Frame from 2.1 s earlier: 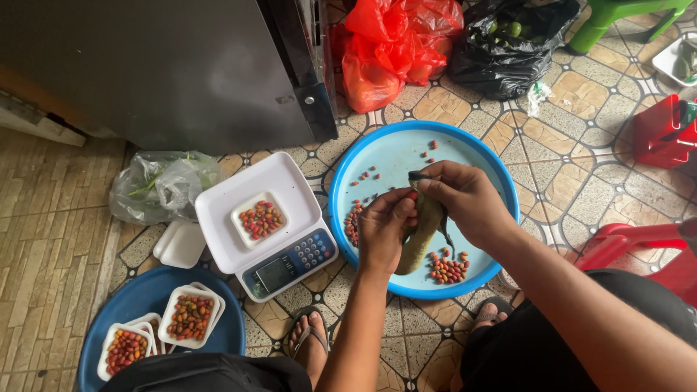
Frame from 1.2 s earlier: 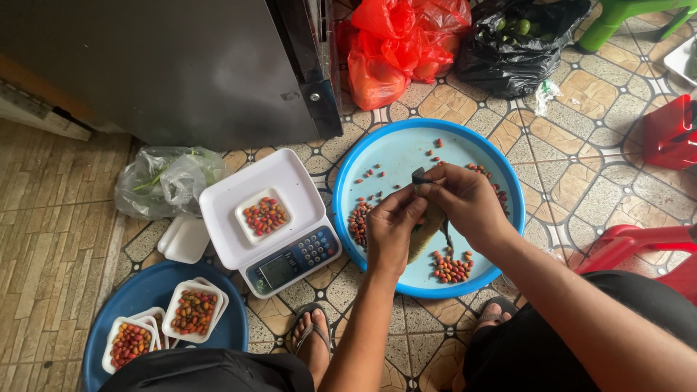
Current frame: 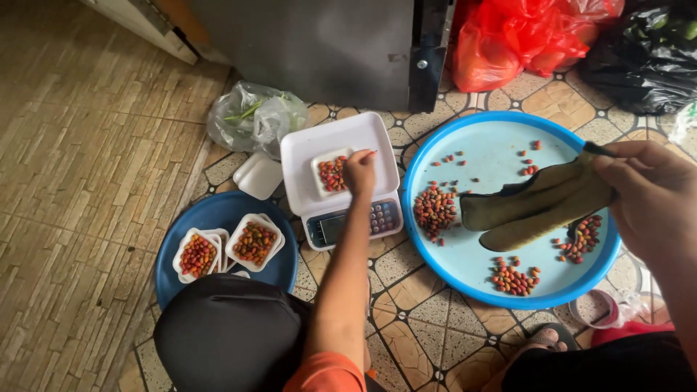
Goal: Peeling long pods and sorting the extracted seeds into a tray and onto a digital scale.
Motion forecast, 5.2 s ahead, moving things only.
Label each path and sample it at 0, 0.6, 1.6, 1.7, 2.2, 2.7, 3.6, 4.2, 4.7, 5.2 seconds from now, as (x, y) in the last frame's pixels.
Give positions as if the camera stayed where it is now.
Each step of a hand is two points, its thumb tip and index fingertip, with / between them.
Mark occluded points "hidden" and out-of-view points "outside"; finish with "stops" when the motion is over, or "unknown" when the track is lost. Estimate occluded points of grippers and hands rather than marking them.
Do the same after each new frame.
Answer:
floppy olive-green pod husk: (539, 201) (564, 195) (694, 175) outside outside (683, 173) (677, 171) (673, 166) (673, 168) (682, 166)
left hand: (370, 155)/(371, 150) (329, 181)/(331, 178) (479, 248)/(493, 239) (482, 249)/(496, 237) (505, 269)/(501, 262) (496, 264)/(501, 266) (499, 270)/(503, 271) (466, 249)/(471, 254) (492, 265)/(497, 267) (477, 248)/(485, 243)
right hand: (598, 160)/(605, 155) (645, 151)/(654, 145) outside outside outside outside outside outside outside outside

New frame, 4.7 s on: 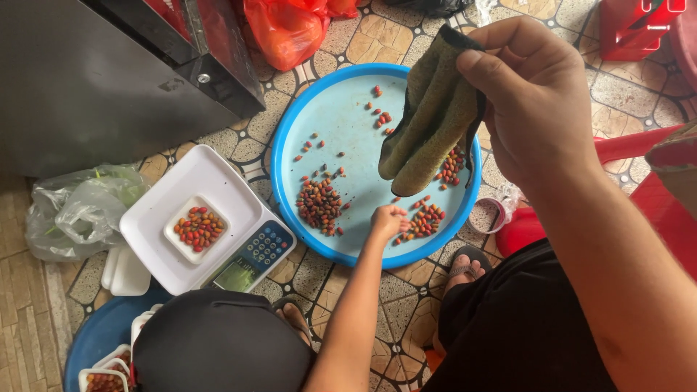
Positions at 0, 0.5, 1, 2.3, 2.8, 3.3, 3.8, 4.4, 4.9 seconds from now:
floppy olive-green pod husk: (431, 113) (433, 111) (428, 113) (365, 161) (339, 210) (331, 229) (335, 236) (331, 232) (327, 240)
small handful of red seeds: hidden hidden hidden (336, 205) (319, 212) hidden hidden hidden hidden
left hand: (402, 216)/(407, 215) (383, 209)/(388, 198) (378, 209)/(384, 205) (326, 193)/(333, 185) (305, 186)/(306, 176) (312, 195)/(311, 191) (313, 204)/(314, 200) (307, 206)/(306, 195) (303, 201)/(304, 199)
right hand: (464, 57)/(470, 49) (458, 54)/(464, 47) (454, 56)/(458, 51) (360, 108)/(357, 101) (327, 166)/(325, 154) (308, 206)/(296, 200) (305, 193)/(292, 190) (305, 195)/(295, 188) (306, 206)/(292, 202)

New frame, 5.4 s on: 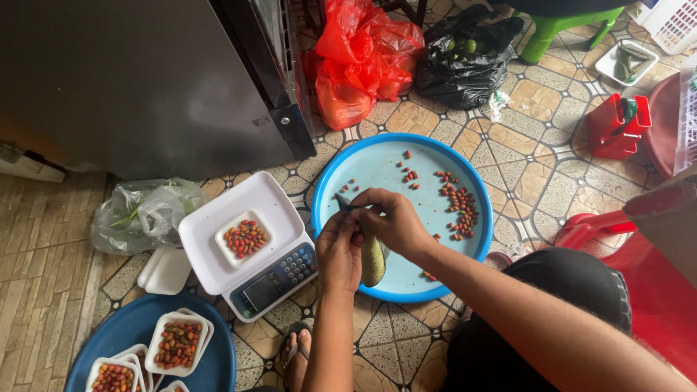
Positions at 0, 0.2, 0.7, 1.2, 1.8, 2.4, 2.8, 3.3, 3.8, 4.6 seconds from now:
floppy olive-green pod husk: (370, 250) (365, 247) (371, 243) (389, 227) (397, 224) (392, 222) (397, 224) (393, 210) (384, 205) (386, 205)
small handful of red seeds: hidden hidden hidden hidden hidden hidden (384, 211) (352, 233) (328, 249) hidden
left hand: (350, 215)/(353, 210) (352, 214)/(355, 209) (356, 208)/(358, 201) (373, 197)/(376, 187) (387, 195)/(390, 186) (379, 198)/(382, 197) (377, 197)/(382, 197) (372, 198)/(374, 192) (319, 228)/(322, 228) (228, 264)/(233, 259)
right hand: (357, 213)/(349, 207) (356, 216)/(348, 211) (361, 207)/(351, 200) (379, 191)/(369, 183) (389, 190)/(380, 184) (382, 191)/(380, 186) (383, 189)/(379, 184) (389, 175)/(386, 167) (392, 171)/(385, 161) (401, 158)/(404, 155)

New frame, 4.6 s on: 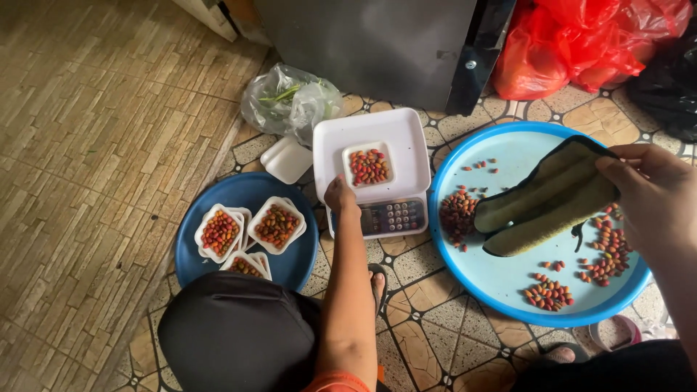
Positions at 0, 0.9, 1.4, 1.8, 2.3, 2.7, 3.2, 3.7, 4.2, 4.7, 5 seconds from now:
floppy olive-green pod husk: (544, 199) (553, 200) (555, 217) (560, 219) (560, 225) (547, 222) (541, 223) (545, 224) (548, 220) (561, 206) (559, 204)
small handful of red seeds: hidden (437, 192) hidden hidden hidden hidden hidden hidden hidden hidden (363, 170)
left hand: (339, 177)/(344, 175) (434, 174)/(439, 164) (538, 194)/(538, 182) (552, 194)/(554, 185) (560, 201)/(562, 193) (546, 193)/(552, 185) (537, 189)/(542, 181) (550, 188)/(551, 178) (546, 197)/(546, 184) (435, 171)/(435, 167) (368, 169)/(366, 165)
right hand: (603, 158)/(609, 155) (581, 166)/(588, 154) (576, 184)/(573, 174) (576, 189)/(575, 174) (575, 189)/(571, 178) (556, 186)/(558, 177) (551, 182)/(552, 172) (552, 184)/(551, 175) (562, 182)/(565, 169) (610, 171)/(617, 167) (612, 172)/(620, 167)

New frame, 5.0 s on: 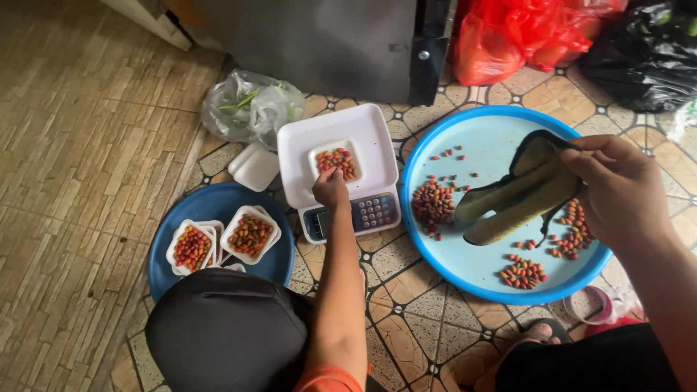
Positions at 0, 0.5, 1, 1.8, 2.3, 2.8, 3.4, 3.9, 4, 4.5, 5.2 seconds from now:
floppy olive-green pod husk: (521, 191) (516, 192) (517, 191) (523, 184) (505, 200) (503, 209) (504, 202) (507, 206) (510, 199) (524, 197) (547, 184)
left hand: (338, 171)/(335, 167) (336, 153)/(344, 148) (344, 169)/(351, 157) (475, 161)/(482, 146) (508, 176)/(505, 173) (506, 173)/(503, 169) (513, 177)/(511, 166) (492, 181)/(491, 165) (476, 175)/(477, 165) (352, 185)/(352, 177) (328, 196)/(329, 184)
right hand: (568, 153)/(574, 148) (561, 157)/(565, 154) (557, 155)/(559, 151) (546, 141)/(544, 135) (509, 171)/(501, 157) (505, 172)/(503, 161) (514, 172)/(507, 161) (527, 165)/(521, 155) (544, 160)/(536, 147) (565, 157)/(569, 153) (614, 142)/(624, 138)

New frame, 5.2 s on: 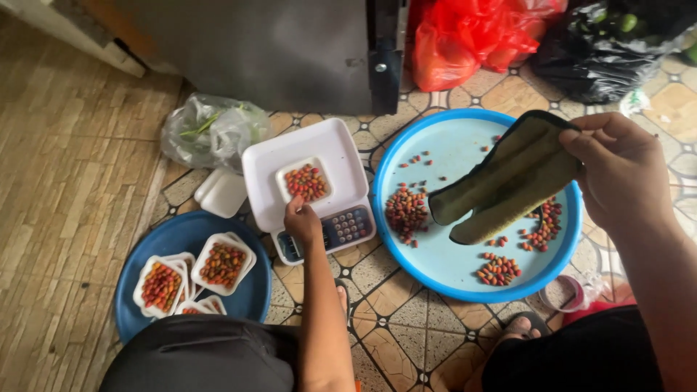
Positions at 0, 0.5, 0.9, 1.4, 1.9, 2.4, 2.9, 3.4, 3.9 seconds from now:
floppy olive-green pod husk: (510, 180) (584, 148) (626, 160) (601, 152) (582, 157) (562, 156) (513, 164) (457, 183) (421, 196)
small handful of red seeds: hidden hidden hidden hidden hidden (449, 234) (415, 207) (409, 190) (392, 190)
left hand: (302, 208)/(302, 196) (422, 212)/(428, 207) (480, 251)/(484, 235) (489, 251)/(492, 243) (478, 244)/(485, 239) (457, 225)/(452, 217) (414, 196)/(417, 189) (408, 178)/(413, 154) (388, 167)/(392, 171)
right hand: (566, 134)/(574, 129) (669, 107)/(686, 109) (682, 126)/outside (648, 127)/(654, 125) (618, 126)/(617, 117) (599, 120)/(598, 111) (542, 121)/(543, 113) (458, 145)/(454, 134) (415, 158)/(410, 158)

